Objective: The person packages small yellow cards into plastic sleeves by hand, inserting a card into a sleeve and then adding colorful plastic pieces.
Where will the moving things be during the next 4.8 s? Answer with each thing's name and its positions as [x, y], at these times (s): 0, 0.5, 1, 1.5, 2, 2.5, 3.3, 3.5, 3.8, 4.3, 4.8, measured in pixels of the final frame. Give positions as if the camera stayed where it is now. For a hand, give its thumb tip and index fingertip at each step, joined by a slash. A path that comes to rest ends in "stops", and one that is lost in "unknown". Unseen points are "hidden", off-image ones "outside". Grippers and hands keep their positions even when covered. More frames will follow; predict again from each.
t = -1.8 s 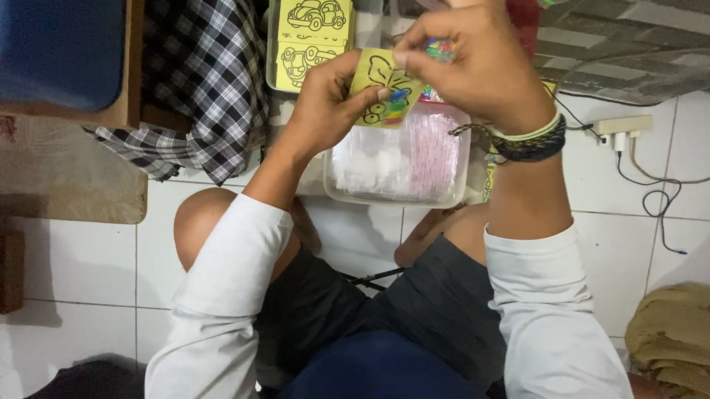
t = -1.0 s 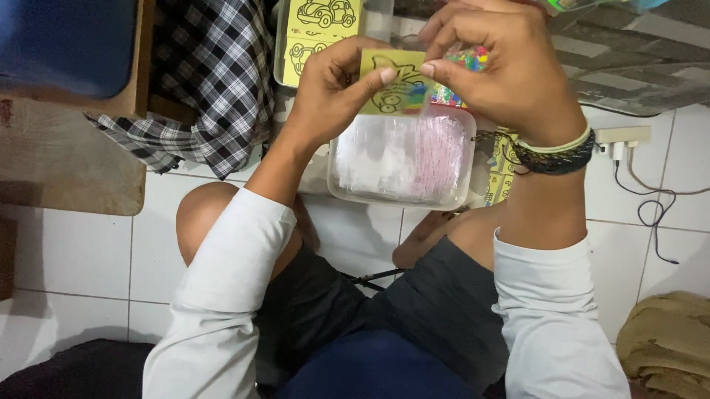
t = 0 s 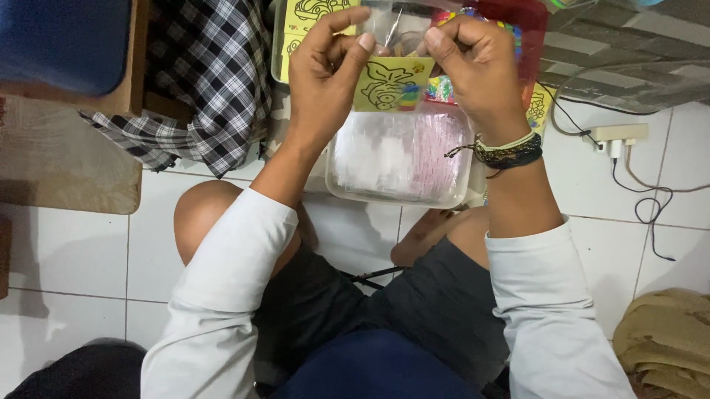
sleeved yellow fish card with colorful pieces: [393, 82] [398, 79] [385, 70] [400, 71] [430, 81] [453, 64] [503, 220] [505, 211] [507, 200] [503, 200] [538, 190]
left hand: [367, 43]/[368, 18] [388, 73]/[382, 10] [372, 55]/[380, 24] [390, 56]/[394, 34] [399, 62]/[400, 47] [402, 50]/[405, 40] [316, 77]/[325, 62] [320, 74]/[325, 65] [310, 71]/[310, 68] [327, 79]/[335, 59] [381, 167]/[396, 137]
right hand: [430, 37]/[424, 48] [442, 29]/[434, 43] [430, 45]/outside [434, 57]/[439, 35] [461, 51]/[472, 50] [509, 48]/[517, 44] [517, 222]/[521, 221] [521, 213]/[524, 211] [521, 200]/[526, 199] [520, 199]/[525, 198] [613, 138]/[614, 133]

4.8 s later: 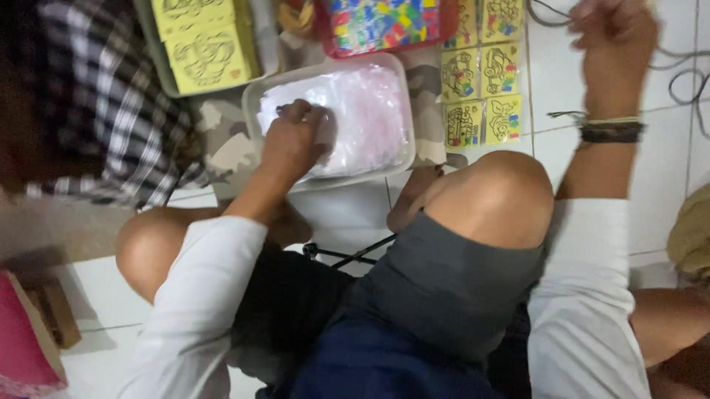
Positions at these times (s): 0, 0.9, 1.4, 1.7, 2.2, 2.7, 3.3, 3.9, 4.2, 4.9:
clear plastic sleeve: hidden [340, 107] [344, 95] [317, 113] [314, 95] [303, 90] [321, 100] [315, 96] [144, 59] [70, 48]
left hand: [320, 148]/[321, 113] [313, 127]/[313, 128] [317, 132]/[316, 133] [343, 139]/[290, 53] [321, 130]/[319, 96] [308, 112]/[303, 111] [322, 123]/[318, 121] [300, 112]/[301, 103] [130, 57]/[121, 51] [82, 68]/[68, 60]
right hand: [583, 23]/[579, 17] [350, 88]/[364, 93] [372, 88]/[368, 72] [353, 111]/[343, 108] [345, 89]/[333, 53] [331, 98]/[326, 30] [338, 81]/[332, 55] [336, 82]/[336, 70] [267, 40]/[251, 31] [248, 6]/outside

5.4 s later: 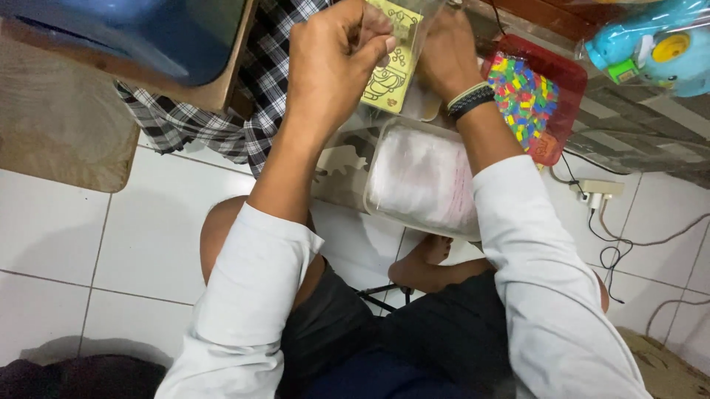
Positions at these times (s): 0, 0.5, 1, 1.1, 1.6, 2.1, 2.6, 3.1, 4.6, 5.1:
clear plastic sleeve: [404, 33] [402, 35] [402, 37] [401, 38] [397, 46] [423, 46] [508, 137] [516, 153] [505, 169] [509, 151]
yellow car picture card: hidden hidden hidden hidden hidden [477, 106] [633, 125] [572, 131] [501, 174] [505, 156]
left hand: [390, 43]/[386, 29] [390, 41]/[389, 30] [392, 42]/[388, 32] [392, 41]/[387, 32] [389, 38]/[384, 25] [420, 42]/[416, 32] [508, 138]/[509, 133] [517, 159]/[517, 151] [517, 154]/[526, 148] [487, 149]/[490, 142]
right hand: [416, 38]/[417, 35] [402, 71]/[399, 44] [413, 78]/[408, 37] [415, 76]/[411, 33] [399, 91]/[398, 58] [504, 110]/[517, 91] [644, 147]/[665, 144] [602, 145]/[613, 138] [532, 176]/[542, 166] [547, 161]/[556, 161]

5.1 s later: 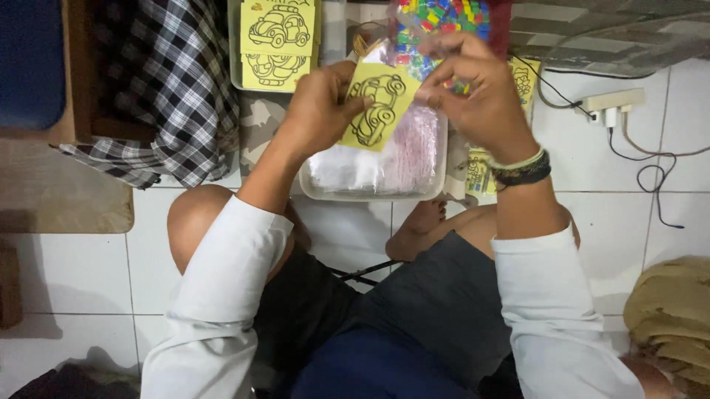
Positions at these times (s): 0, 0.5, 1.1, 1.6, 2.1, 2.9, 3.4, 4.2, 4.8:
clear plastic sleeve: [379, 100] [355, 83] [350, 70] [371, 62] [388, 77] [389, 72] [321, 27] [317, 36] [328, 33]
yellow car picture card: [377, 106] [353, 91] [349, 79] [368, 73] [384, 88] [387, 81] [320, 32] [317, 39] [328, 38]
small packet of colorful pieces: hidden hidden [450, 46] [498, 12] [467, 24] [387, 82] [325, 35] [319, 41] [331, 41]
left hand: [365, 104]/[362, 97] [341, 90]/[334, 82] [336, 82]/[332, 75] [357, 78]/[350, 71] [372, 90]/[366, 82] [372, 86]/[369, 74] [309, 42]/[305, 32] [300, 44]/[294, 21] [315, 46]/[309, 31]
right hand: [420, 95]/[426, 92] [436, 68]/[434, 49] [458, 45]/[450, 40] [520, 11]/outside [471, 29]/[473, 21] [450, 16]/outside [398, 28]/[395, 22] [402, 26]/[406, 31] outside

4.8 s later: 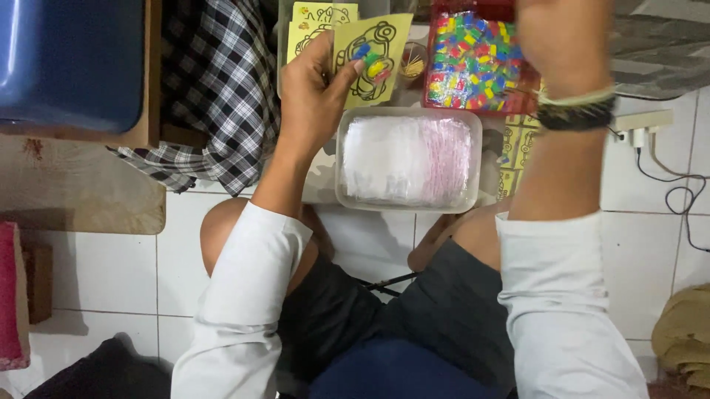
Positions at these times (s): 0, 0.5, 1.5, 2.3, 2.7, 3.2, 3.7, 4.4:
clear plastic sleeve: [369, 55] [400, 74] [399, 80] [398, 79] [394, 84] [402, 59] [417, 94] [399, 94]
yellow car picture card: [369, 60] [398, 80] [398, 85] [398, 82] [394, 89] [400, 70] [416, 100] [399, 94]
small packet of colorful pieces: [372, 62] [398, 81] [405, 85] [390, 109] [390, 116] [398, 118] [405, 120] [394, 122]
small wooden stick: hidden [455, 14] [409, 42] hidden hidden hidden hidden hidden
left hand: [357, 66]/[353, 54] [384, 89]/[384, 74] [389, 87]/[390, 73] [378, 62]/[384, 63] [372, 56]/[383, 52] [379, 62]/[380, 41] [403, 95]/[392, 24] [385, 79]/[390, 54]
right hand: outside [508, 9]/outside [423, 44]/[422, 19] [428, 30]/[439, 17] [411, 46]/[412, 45] [440, 66]/[440, 67] [464, 55]/[455, 71] [434, 80]/[444, 36]

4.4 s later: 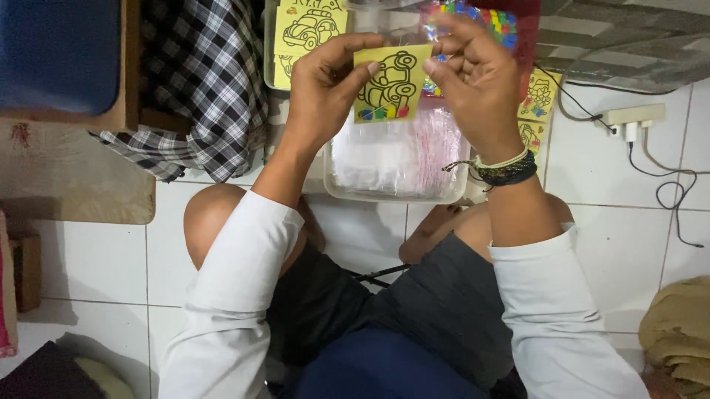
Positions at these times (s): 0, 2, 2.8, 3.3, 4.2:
clear plastic sleeve: [389, 83] [493, 85] [509, 123] hidden hidden
yellow car picture card: [389, 83] [493, 85] [509, 123] hidden hidden
small packet of colorful pieces: [384, 113] [487, 82] hidden hidden hidden
left hand: [375, 68]/[380, 41] [359, 32]/[354, 31] [303, 76]/[300, 74] [295, 84]/[293, 86] [371, 132]/[368, 129]
right hand: [426, 69]/[436, 23] [531, 80]/[528, 89] [527, 125]/[527, 120] unknown

